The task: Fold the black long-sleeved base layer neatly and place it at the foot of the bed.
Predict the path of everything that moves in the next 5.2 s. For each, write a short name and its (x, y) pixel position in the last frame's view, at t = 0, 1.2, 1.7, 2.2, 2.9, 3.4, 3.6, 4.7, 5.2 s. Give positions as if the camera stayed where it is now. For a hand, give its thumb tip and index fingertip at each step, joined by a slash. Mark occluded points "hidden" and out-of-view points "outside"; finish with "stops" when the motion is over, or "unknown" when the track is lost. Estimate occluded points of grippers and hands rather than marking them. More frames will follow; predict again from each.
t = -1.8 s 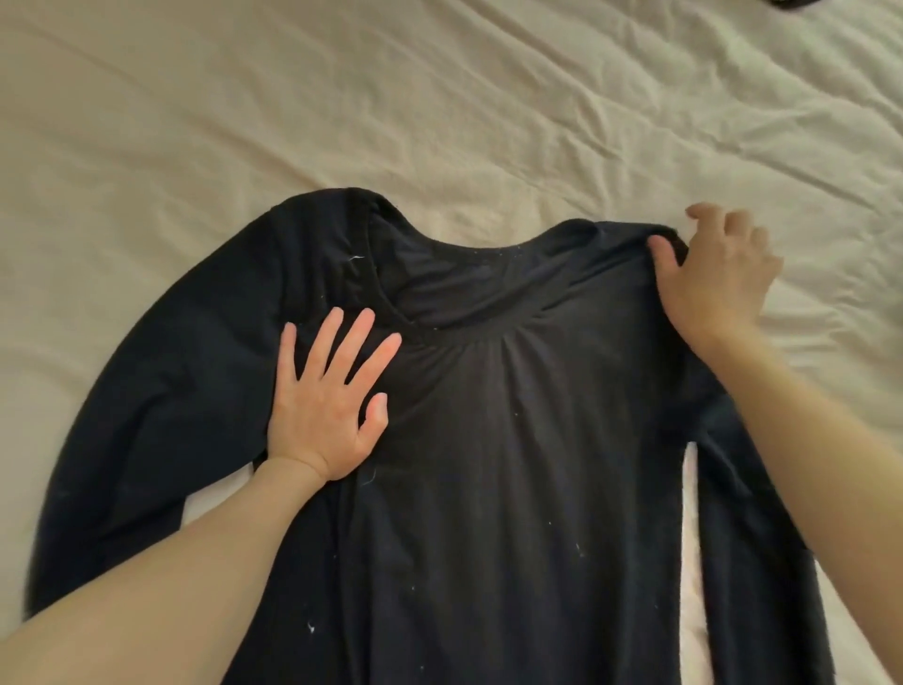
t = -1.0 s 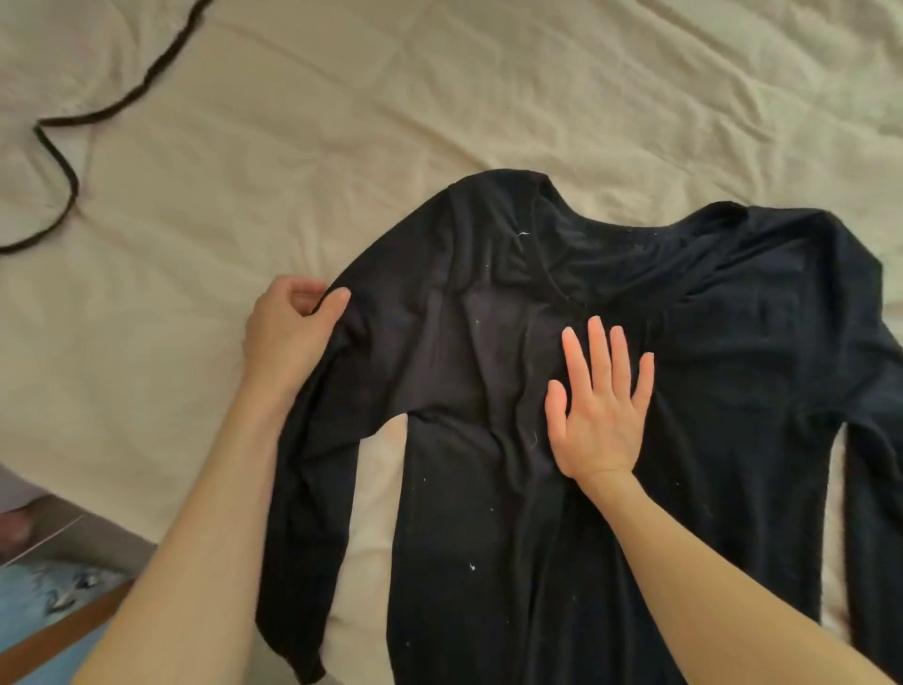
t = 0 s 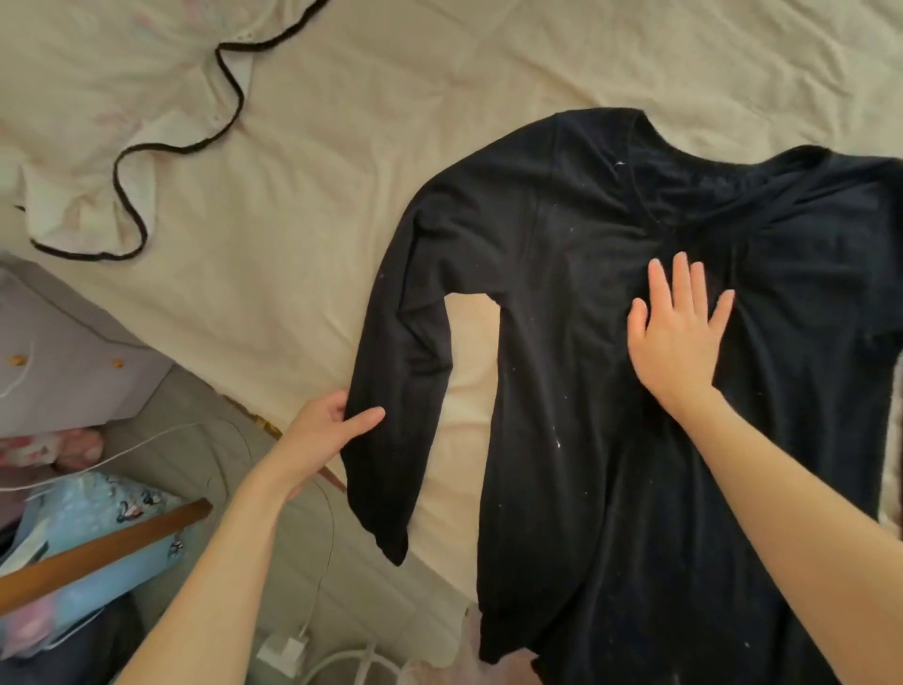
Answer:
black long-sleeved base layer: (670, 417) (688, 463) (694, 483) (722, 480) (676, 427) (659, 405) (661, 404) (662, 370) (658, 389)
left hand: (386, 405)/(385, 391) (414, 565)/(403, 510) (289, 537)/(289, 562) (835, 676)/(877, 602) (673, 648)/(701, 639) (711, 638)/(692, 595) (654, 600)/(649, 569) (481, 288)/(482, 277) (488, 372)/(479, 367)
right hand: (642, 303)/(662, 261) (432, 479)/(428, 500) (467, 501)/(463, 493) outside/(796, 536) (866, 585)/(830, 583) (850, 628)/(852, 597) (891, 602)/(902, 582) (545, 141)/(546, 140) (650, 287)/(643, 273)

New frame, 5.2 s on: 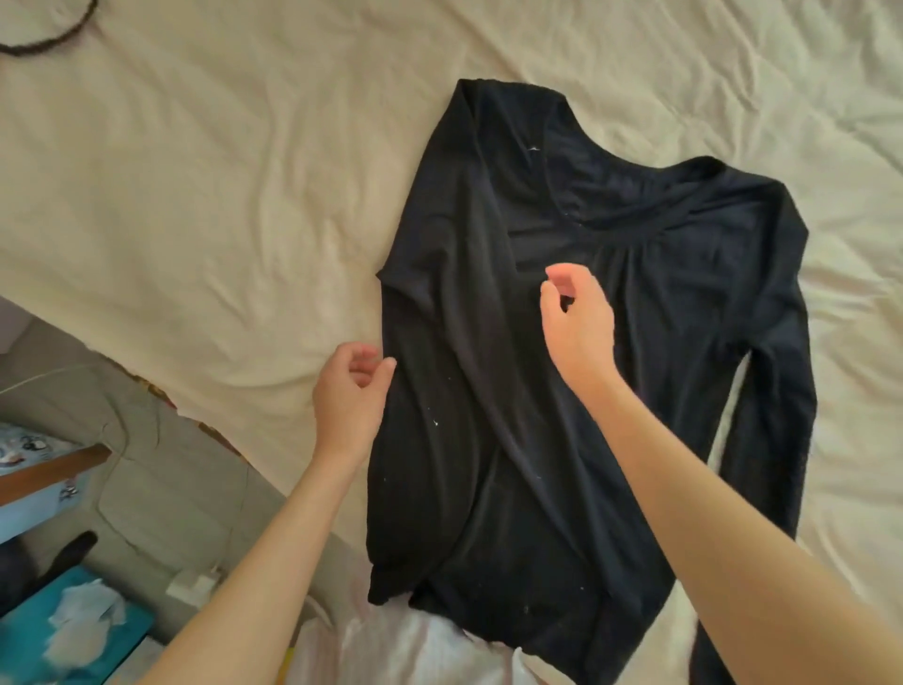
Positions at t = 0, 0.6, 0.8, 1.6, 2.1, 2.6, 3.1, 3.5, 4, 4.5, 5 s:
black long-sleeved base layer: (543, 381) (546, 409) (541, 411) (547, 462) (539, 493) (551, 467) (583, 467) (629, 497) (550, 420) (549, 414) (548, 392)
left hand: (386, 355)/(379, 349) (391, 534)/(379, 519) (386, 546)/(372, 542) (240, 595)/(239, 563) outside/(319, 662) (416, 663)/(411, 612) outside/(721, 671) outside (451, 601)/(467, 544) (319, 484)/(348, 471) (403, 349)/(383, 311)
right hand: (548, 285)/(546, 269) (653, 627)/(679, 624) (613, 644)/(652, 643) outside outside outside (784, 681)/(771, 677) outside (732, 582)/(690, 564) (640, 401)/(607, 398) (691, 339)/(653, 333)

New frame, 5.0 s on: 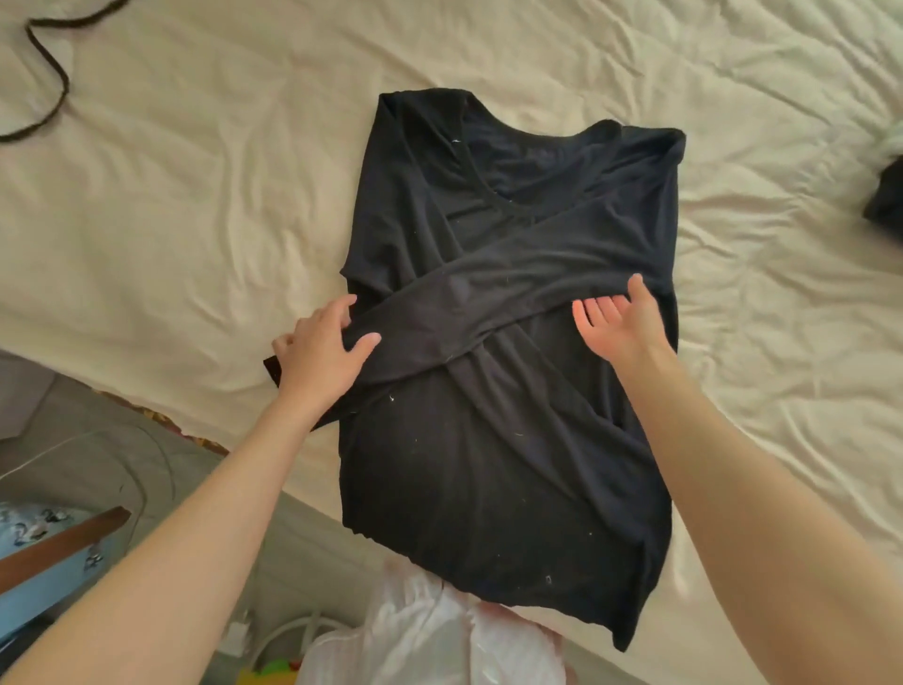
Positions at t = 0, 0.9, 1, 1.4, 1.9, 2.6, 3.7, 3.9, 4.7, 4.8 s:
black long-sleeved base layer: (511, 346) (526, 344) (527, 342) (556, 333) (543, 327) (519, 345) (515, 373) (510, 374) (523, 483) (528, 501)
left hand: (371, 328)/(349, 300) (463, 284)/(461, 293) (550, 238)/(550, 242) (691, 170)/(678, 184) (605, 255)/(599, 226) (406, 391)/(399, 378) (363, 489)/(342, 460) (385, 525)/(372, 502) outside outside
right hand: (625, 272)/(596, 278) (686, 283)/(672, 282) (693, 285)/(673, 285) (681, 290)/(667, 284) (665, 310)/(644, 313) (499, 386)/(503, 386) (669, 561)/(665, 559) (630, 567)/(627, 566) outside outside

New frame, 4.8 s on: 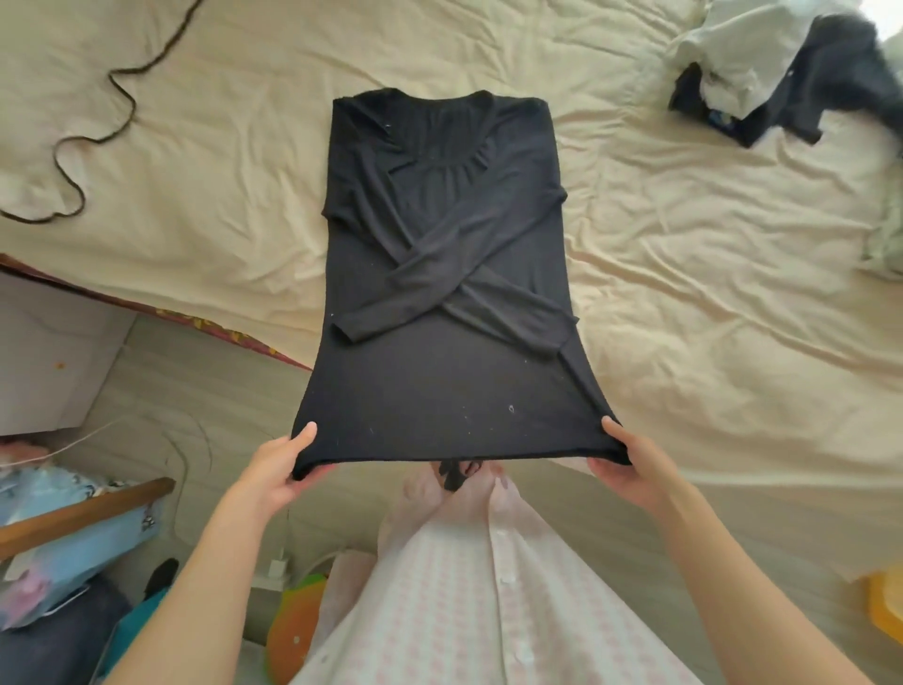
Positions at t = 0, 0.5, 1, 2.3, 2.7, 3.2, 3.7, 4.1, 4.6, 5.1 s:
black long-sleeved base layer: (449, 280) (445, 178) (441, 169) (450, 162) (445, 151) (442, 147) (508, 151) (519, 159) stops
left hand: (316, 427)/(324, 434) (322, 128)/(326, 128) (316, 157)/(309, 156) (324, 159)/(328, 160) (338, 195)/(333, 213) (360, 149)/(350, 148) (520, 195)/(530, 166) (511, 164)/(508, 123) (522, 182)/(513, 140) (486, 135)/(474, 105)
right hand: (595, 423)/(590, 428) (593, 136)/(586, 142) (562, 168)/(564, 178) (576, 163)/(571, 167) (469, 173)/(473, 151) (439, 180)/(440, 163) (564, 139)/(547, 155) (565, 176)/(566, 188) (537, 175)/(543, 149) (567, 148)/(580, 153)

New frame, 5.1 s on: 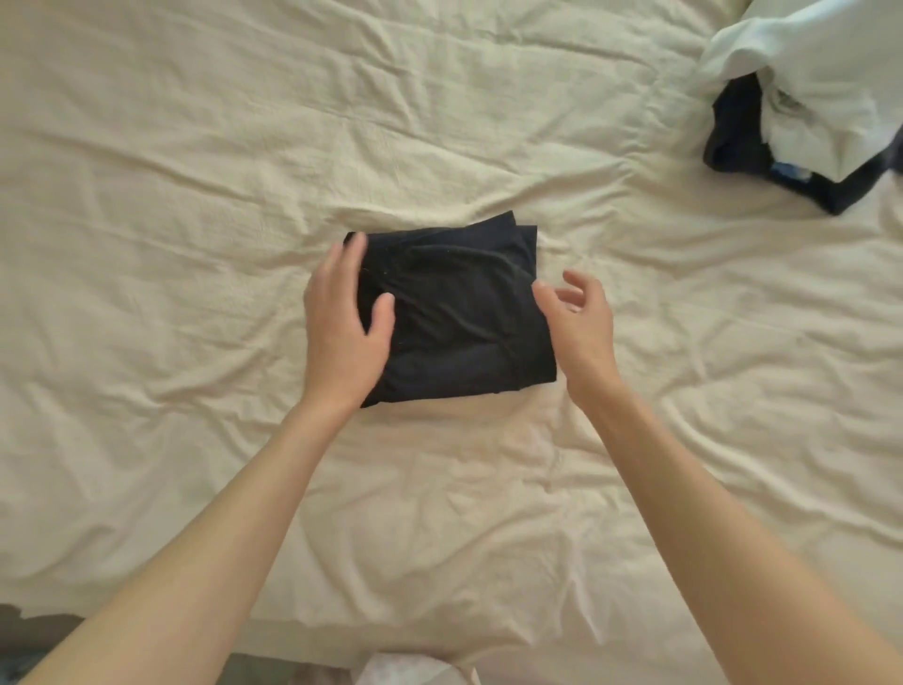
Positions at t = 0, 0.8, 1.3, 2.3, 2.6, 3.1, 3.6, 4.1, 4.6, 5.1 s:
black long-sleeved base layer: (451, 311) (457, 386) outside outside outside outside outside outside outside outside
left hand: (386, 287)/(355, 231) (359, 350)/(360, 331) outside outside outside outside outside outside outside outside
right hand: (534, 282)/(556, 267) (549, 392)/(533, 365) outside unknown

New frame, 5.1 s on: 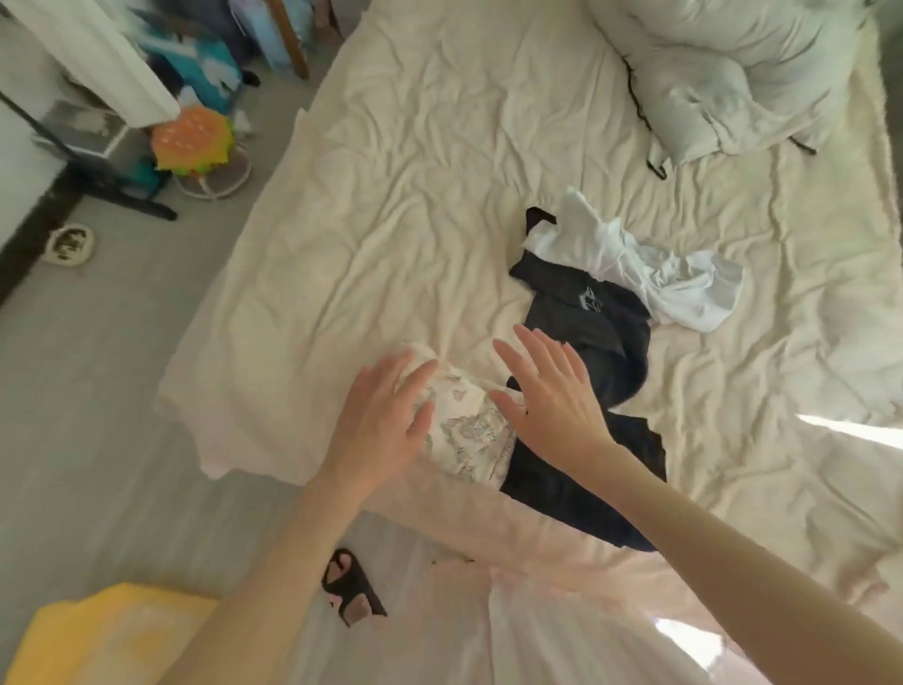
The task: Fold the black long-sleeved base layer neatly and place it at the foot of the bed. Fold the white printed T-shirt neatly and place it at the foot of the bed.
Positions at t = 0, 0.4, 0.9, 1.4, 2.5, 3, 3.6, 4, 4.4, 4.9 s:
white printed T-shirt: (635, 264) (635, 264) (635, 264) (635, 264) (635, 264) (628, 276) (544, 178) (437, 91) (359, 66) (320, 87)
left hand: (423, 406)/(426, 368) (76, 476)/(84, 429) outside outside (390, 103)/(419, 101) (448, 192)/(492, 187) (471, 110)/(468, 130) (336, 46)/(341, 55) outside outside/(240, 18)
right hand: (491, 389)/(497, 342) (156, 433)/(183, 373) outside/(30, 243) outside (427, 158)/(454, 164) (575, 208)/(584, 221) (440, 146)/(455, 139) (329, 55)/(332, 13) (272, 40)/(272, 50) (260, 91)/(253, 72)

